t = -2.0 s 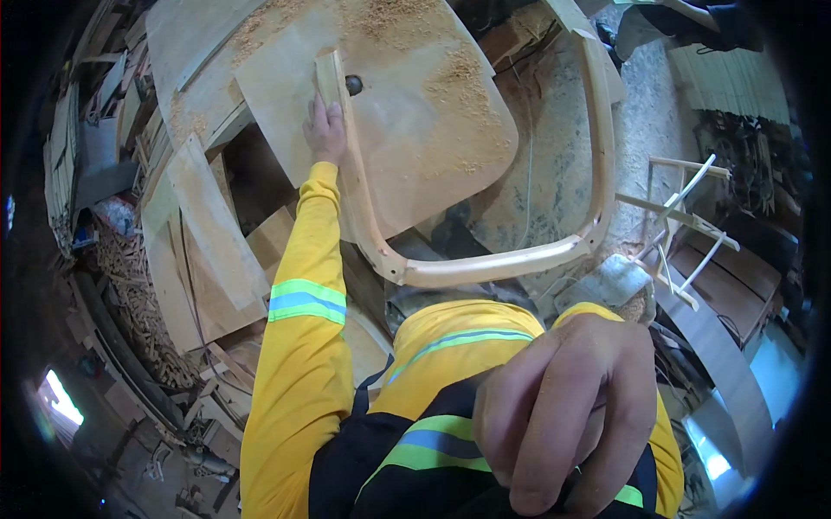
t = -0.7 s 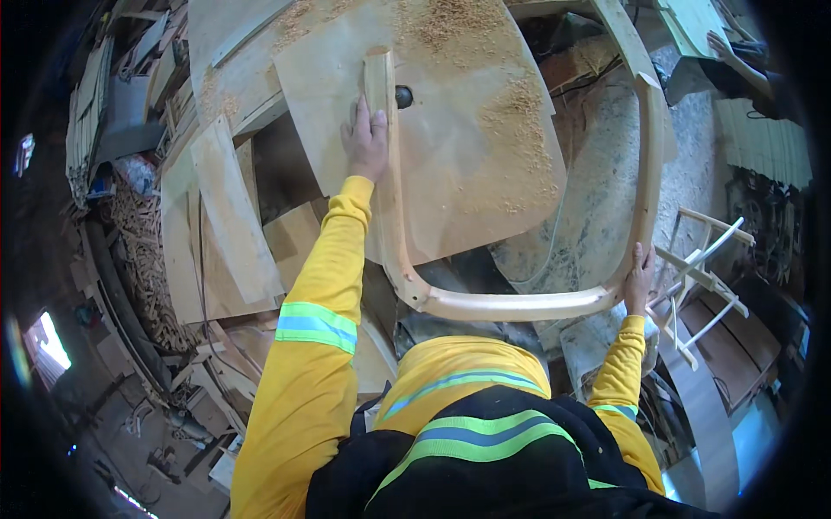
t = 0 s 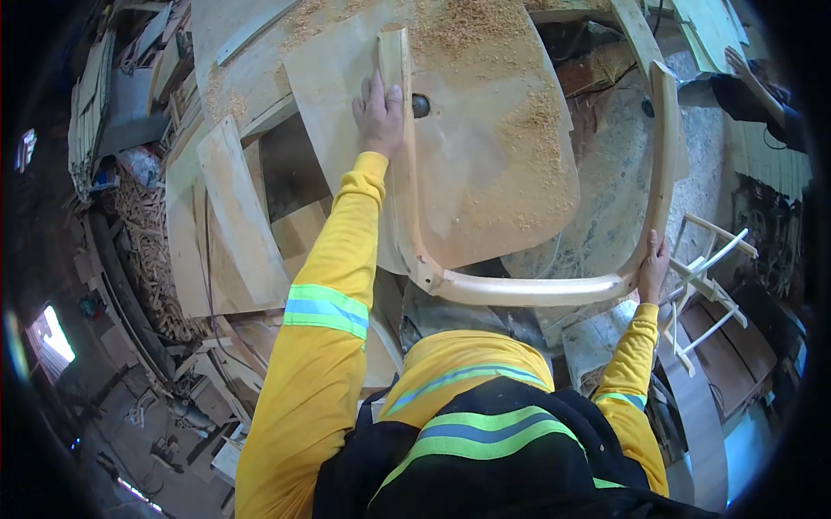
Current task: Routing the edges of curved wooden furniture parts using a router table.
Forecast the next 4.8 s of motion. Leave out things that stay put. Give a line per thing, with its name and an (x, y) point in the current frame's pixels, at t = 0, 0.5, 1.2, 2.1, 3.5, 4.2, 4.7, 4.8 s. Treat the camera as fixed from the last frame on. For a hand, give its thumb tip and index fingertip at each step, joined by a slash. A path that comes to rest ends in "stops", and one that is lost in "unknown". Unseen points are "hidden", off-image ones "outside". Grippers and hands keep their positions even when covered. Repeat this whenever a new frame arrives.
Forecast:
U-shaped wooden chair frame: (532, 292) (533, 276) (526, 245) (513, 226) (491, 201) (505, 214) (512, 218) (513, 219)
right hand: (655, 233)/(652, 228) (658, 215)/(654, 211) (660, 203)/(657, 199) (657, 207)/(653, 206) (519, 235)/(530, 198) (648, 194)/(654, 187) stops

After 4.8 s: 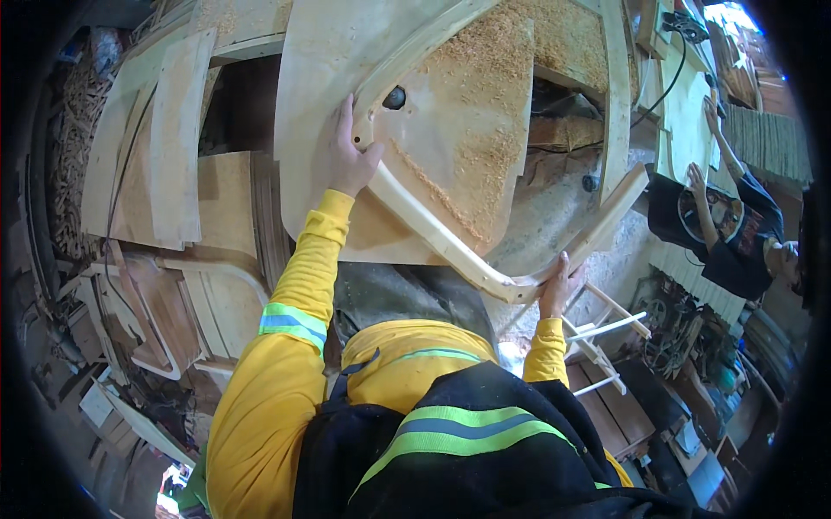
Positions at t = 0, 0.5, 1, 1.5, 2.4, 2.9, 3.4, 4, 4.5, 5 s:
U-shaped wooden chair frame: (435, 234) (429, 241) (429, 243) (429, 241) (435, 219) (433, 213) (433, 204) (429, 186) (422, 173) (411, 158)
left hand: (376, 141)/(351, 98) (368, 152)/(342, 108) (366, 154)/(340, 110) (367, 154)/(344, 111) (372, 103)/(367, 77) (370, 96)/(366, 70) (374, 86)/(369, 61) (371, 71)/(367, 47) (368, 55)/(364, 33) (358, 37)/(354, 19)
right hand: (565, 256)/(577, 249) (561, 260)/(575, 252) (559, 263)/(574, 255) (560, 262)/(574, 256) (562, 257)/(577, 254) (490, 277)/(515, 252) (473, 273)/(489, 249) (471, 263)/(488, 239) (463, 253)/(482, 228) (453, 238)/(474, 221)

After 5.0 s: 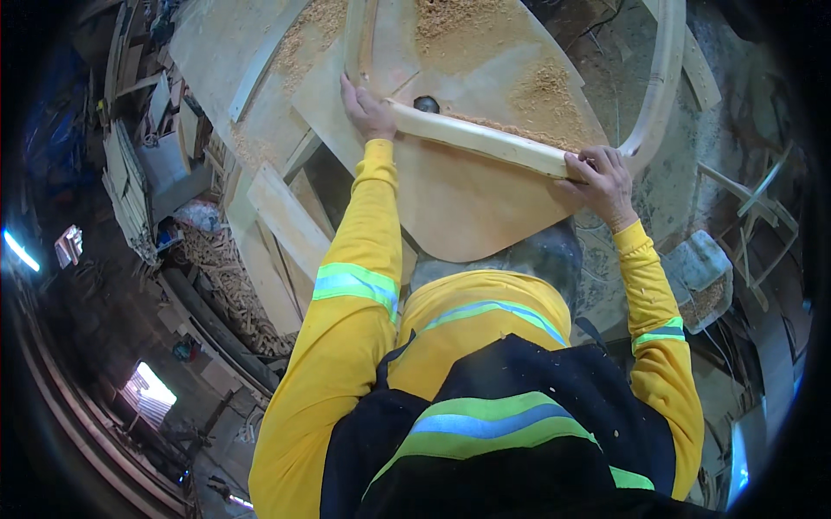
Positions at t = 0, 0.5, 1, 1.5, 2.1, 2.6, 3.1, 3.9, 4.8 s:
U-shaped wooden chair frame: (480, 140) (451, 130) (429, 124) (413, 115) (407, 105) (401, 95) (398, 85) (402, 96) (394, 62)
left hand: (358, 87)/(343, 75) (336, 82)/(323, 69) (322, 73)/(311, 60) (323, 43)/(318, 27) (330, 12)/outside outside (396, 91)/(370, 79) (387, 76)/(364, 64) (381, 39)/(362, 23)
right hand: (564, 182)/(571, 156) (536, 174)/(541, 148) (511, 171)/(516, 145) (480, 176)/(492, 153) (456, 175)/(469, 154) (442, 173)/(439, 155) (445, 187)/(448, 163) (489, 204)/(494, 174) (454, 186)/(463, 161)

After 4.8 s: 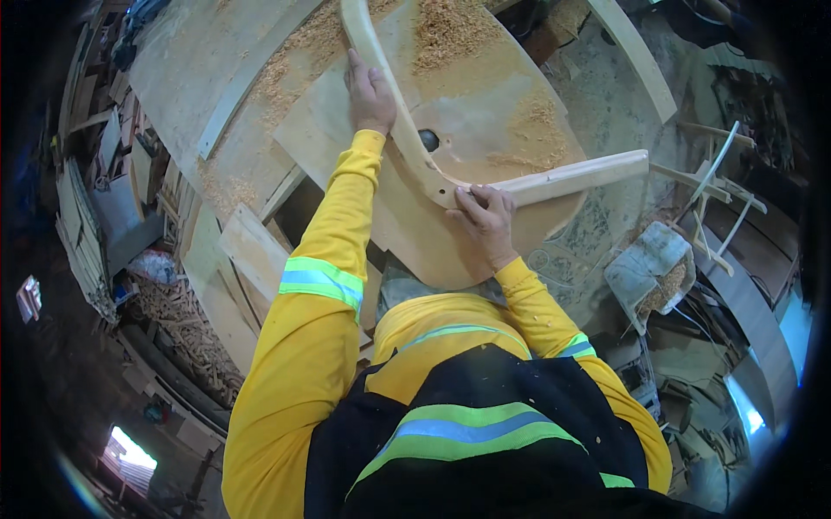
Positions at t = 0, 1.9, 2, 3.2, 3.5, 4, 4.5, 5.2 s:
U-shaped wooden chair frame: (388, 93) (367, 68) (365, 66) (360, 77) (358, 86) (383, 91) (387, 83) (387, 80)
left hand: (374, 69)/(350, 52) (390, 81)/(345, 52) (389, 82)/(344, 52) (382, 93)/(336, 62) (376, 96)/(331, 66) (396, 77)/(348, 49) (397, 71)/(347, 43) (400, 69)/(350, 40)
right hand: (451, 217)/(460, 193) (652, 57)/(650, 53) (647, 44)/(644, 39) outside outside (623, 189)/(632, 163) (550, 206)/(555, 175) (548, 206)/(554, 175)

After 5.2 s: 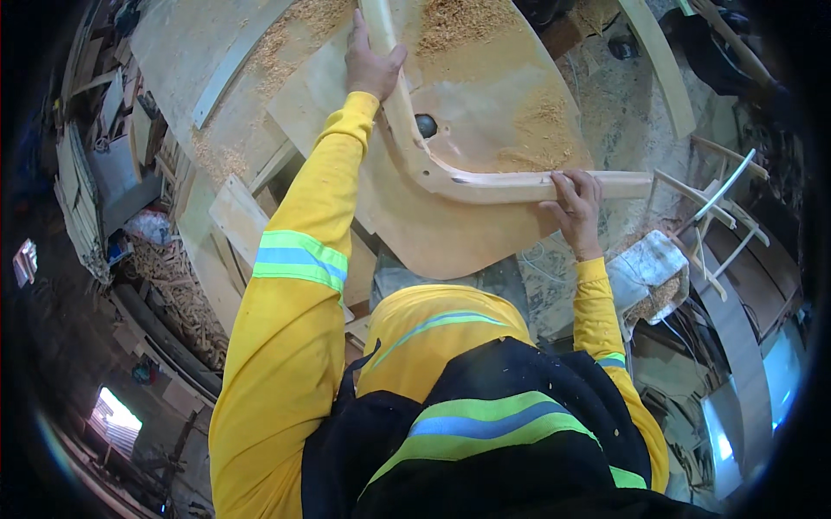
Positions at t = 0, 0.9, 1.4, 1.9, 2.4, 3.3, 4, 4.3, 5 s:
U-shaped wooden chair frame: (388, 58) (396, 72) (393, 75) (390, 69) (384, 72) (385, 61) (382, 67) (384, 75) (383, 84)
left hand: (403, 47)/(353, 14) (413, 58)/(358, 29) (393, 49)/(355, 31) (392, 39)/(353, 22) (403, 59)/(348, 25) (404, 59)/(350, 20) (400, 59)/(345, 21) (401, 69)/(346, 32) (394, 69)/(340, 34)

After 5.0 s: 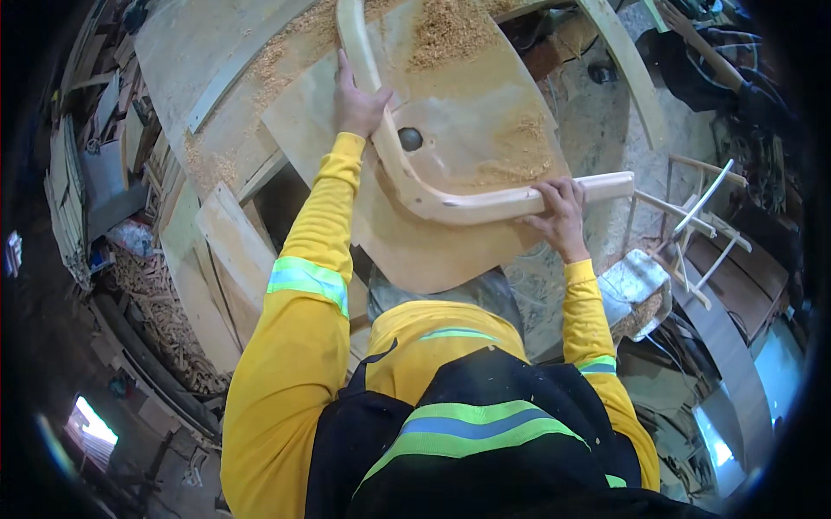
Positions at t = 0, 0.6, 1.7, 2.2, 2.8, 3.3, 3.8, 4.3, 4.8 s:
U-shaped wooden chair frame: (375, 101) (377, 100) (376, 101) (374, 98) (370, 102) (370, 95) (366, 86) (363, 74) (366, 61)
left hand: (386, 88)/(338, 51) (375, 79)/(342, 63) (392, 87)/(337, 59) (389, 91)/(338, 59) (384, 92)/(334, 64) (382, 83)/(332, 62) (377, 74)/(328, 53) (375, 64)/(328, 41) (379, 49)/(334, 23)
right hand: (527, 220)/(537, 188) (529, 222)/(544, 187) (530, 216)/(545, 181) (529, 217)/(544, 181) (532, 211)/(545, 175) (535, 205)/(547, 168) (531, 197)/(545, 162) (526, 194)/(541, 159) (515, 193)/(539, 158)

